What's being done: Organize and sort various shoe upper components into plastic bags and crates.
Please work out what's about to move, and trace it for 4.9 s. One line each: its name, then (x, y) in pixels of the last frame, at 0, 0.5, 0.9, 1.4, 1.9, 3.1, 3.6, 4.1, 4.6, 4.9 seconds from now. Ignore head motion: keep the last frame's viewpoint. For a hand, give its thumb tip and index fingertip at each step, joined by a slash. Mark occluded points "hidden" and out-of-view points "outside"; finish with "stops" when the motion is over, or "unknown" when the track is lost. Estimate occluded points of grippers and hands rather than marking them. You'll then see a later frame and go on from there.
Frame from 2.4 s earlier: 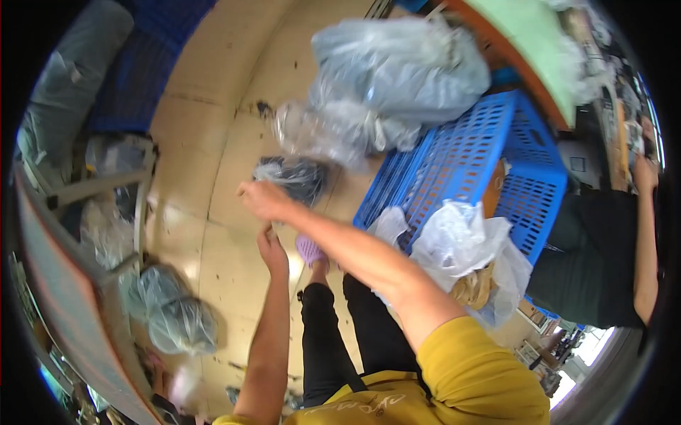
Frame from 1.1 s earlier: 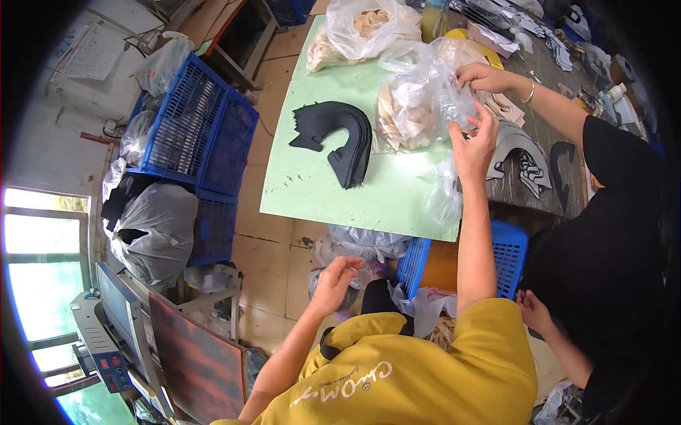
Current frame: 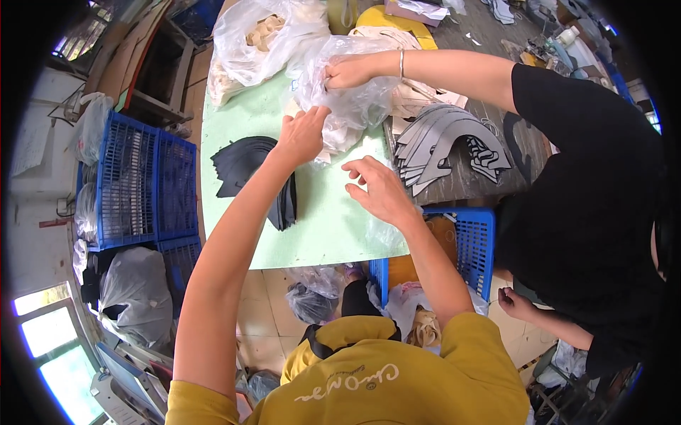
large clear bag of beige pieces: (340, 104) (330, 107) (338, 126) (334, 131) (335, 125) (316, 109) (337, 121) (328, 115) (347, 121) (342, 137)
small knotted bag of beige pieces: hidden hidden hidden hidden hidden (375, 93) (534, 95) (598, 184) stops
left hand: (312, 129)/(326, 112) (320, 141)/(339, 124) (326, 149)/(339, 133) (304, 130)/(299, 129) (310, 126)/(311, 122) (252, 120)/(256, 121) (276, 124)/(279, 117) (272, 130)/(282, 126) (290, 141)/(299, 135) (295, 163)/(294, 159)
right hand: (350, 187)/(348, 170) (360, 199)/(356, 181) (363, 114)/(356, 105) (344, 129)/(343, 110) (347, 121)/(358, 109) (425, 74)/(416, 66) (585, 111)/(572, 87) (425, 182)/(430, 175) (359, 180)/(377, 159) (356, 155)/(383, 143)

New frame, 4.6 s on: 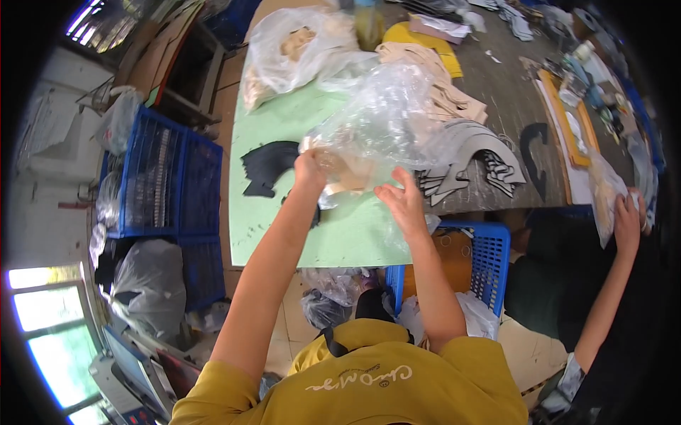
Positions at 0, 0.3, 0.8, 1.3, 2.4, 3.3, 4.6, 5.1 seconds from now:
large clear bag of beige pieces: (367, 133) (360, 147) (359, 131) (339, 94) (345, 87) (335, 111) stops
left hand: (313, 149)/(322, 144) (318, 170)/(316, 166) (331, 182)/(323, 161) (299, 143)/(278, 119) (315, 291)/(325, 279) outside unknown
right hand: (377, 187)/(394, 169) (375, 163)/(401, 154) (347, 167)/(355, 148) (322, 137)/(323, 107) (324, 114)/(330, 96) (327, 181)/(320, 161) (339, 304)/(334, 294) (341, 312)/(336, 307)

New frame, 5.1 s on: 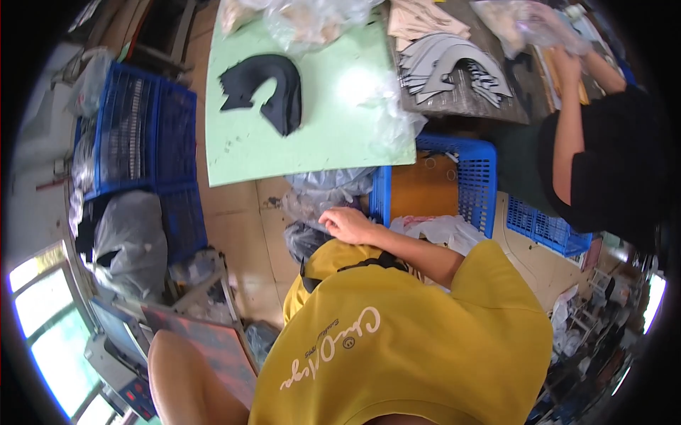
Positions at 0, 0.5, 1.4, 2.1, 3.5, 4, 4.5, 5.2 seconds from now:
clear bag of black shoe pieces: (304, 241) (304, 241) (300, 246) (305, 246) (304, 242) (309, 247) (283, 230) (276, 231)
banded bundle of black shoe pieces: hidden hidden hidden hidden (306, 238) (315, 234) (315, 228) (248, 271)
right hand: (328, 226)/(323, 221) (329, 254)/(326, 250) (315, 242)/(314, 239) (327, 254)/(324, 252) (297, 235)/(296, 224) (319, 234)/(314, 226) (323, 226)/(311, 220) (282, 317)/(262, 249)

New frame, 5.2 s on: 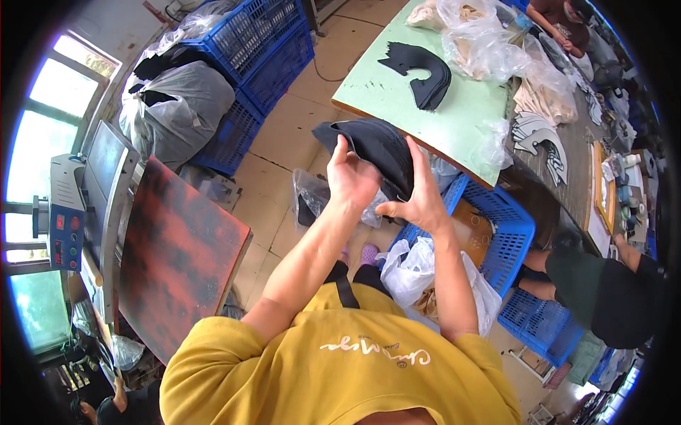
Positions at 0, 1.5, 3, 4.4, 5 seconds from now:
stack of black curved shoe pieces: (424, 66) (424, 66) (469, 89) (473, 95) (473, 95)
banded bundle of black shoe pieces: (375, 149) (434, 125) (420, 97) (435, 112) (434, 104)
white rubber band: hidden (393, 121) (384, 81) (419, 89) (413, 79)
white rubber band: hidden (474, 158) (437, 125) (448, 123) (435, 125)
left hand: (341, 134)/(370, 127) (384, 119)/(390, 114) (377, 82)/(380, 79) (399, 77)/(397, 76) (355, 106)/(359, 107)
right hand: (377, 207)/(407, 139) (459, 132)/(441, 130) (476, 109)/(494, 101) (430, 111)/(413, 92) (420, 95)/(411, 79)

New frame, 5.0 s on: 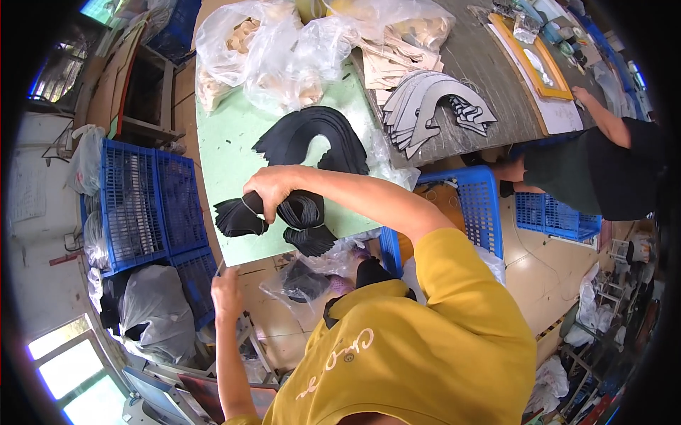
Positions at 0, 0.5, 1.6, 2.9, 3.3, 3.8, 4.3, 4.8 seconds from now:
banded bundle of black shoe pieces: (289, 207) (283, 216) (284, 219) (284, 230) (284, 230) (287, 220) (282, 227) (293, 189)
white rubber band: (251, 208) (238, 215) (242, 209) (245, 225) (254, 224) (247, 218) (254, 227) hidden
left hand: (241, 278)/(245, 272) (256, 266)/(262, 263) (220, 246)/(232, 245) (233, 221)/(239, 219) (236, 218)/(235, 221) (220, 246)/(218, 222) (250, 260)/(246, 233) (269, 265)/(261, 249)
right hand: (270, 221)/(252, 204) (263, 222)/(251, 208) (260, 215)/(243, 195) (265, 230)/(241, 212) (270, 230)/(241, 206) (271, 222)/(249, 205) (267, 224)/(246, 209) (254, 185)/(246, 163)

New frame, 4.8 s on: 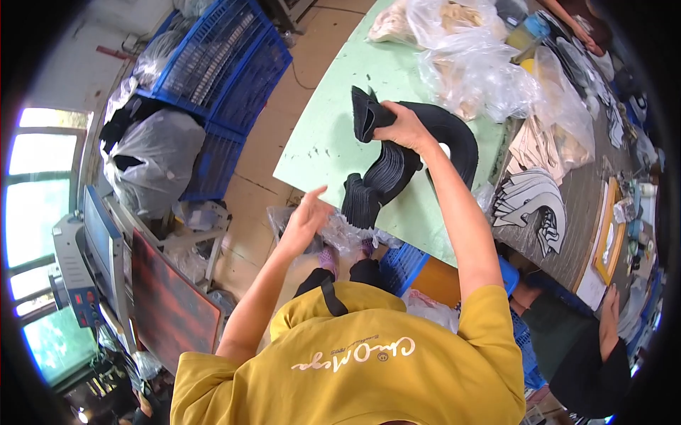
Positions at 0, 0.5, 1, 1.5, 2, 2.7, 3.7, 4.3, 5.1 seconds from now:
banded bundle of black shoe pieces: (388, 165) (368, 149) (369, 139) (370, 136) (392, 137) stops
translucent bag of beige and white pieces: (346, 234) (346, 234) (346, 234) (346, 234) (346, 234) (346, 234) (334, 257) (353, 268) (352, 277)
white rubber band: hidden (373, 188) (343, 170) (327, 161) hidden hidden (298, 254) (269, 300) (265, 312)
left hand: (322, 210)/(325, 189) (370, 160)/(362, 149) (354, 170)/(360, 165) (334, 162)/(345, 157) (302, 255)/(304, 251) (317, 242)/(314, 242) (307, 251)/(313, 250) (288, 301)/(302, 301) (283, 316)/(301, 317)
right hand: (372, 135)/(376, 110) (346, 124)/(353, 93) (371, 176)/(369, 179) (368, 166)/(367, 169) (345, 214)/(351, 204) (308, 257)/(311, 254) (335, 257)/(339, 254) (359, 271)/(363, 258) (365, 269)/(360, 258)

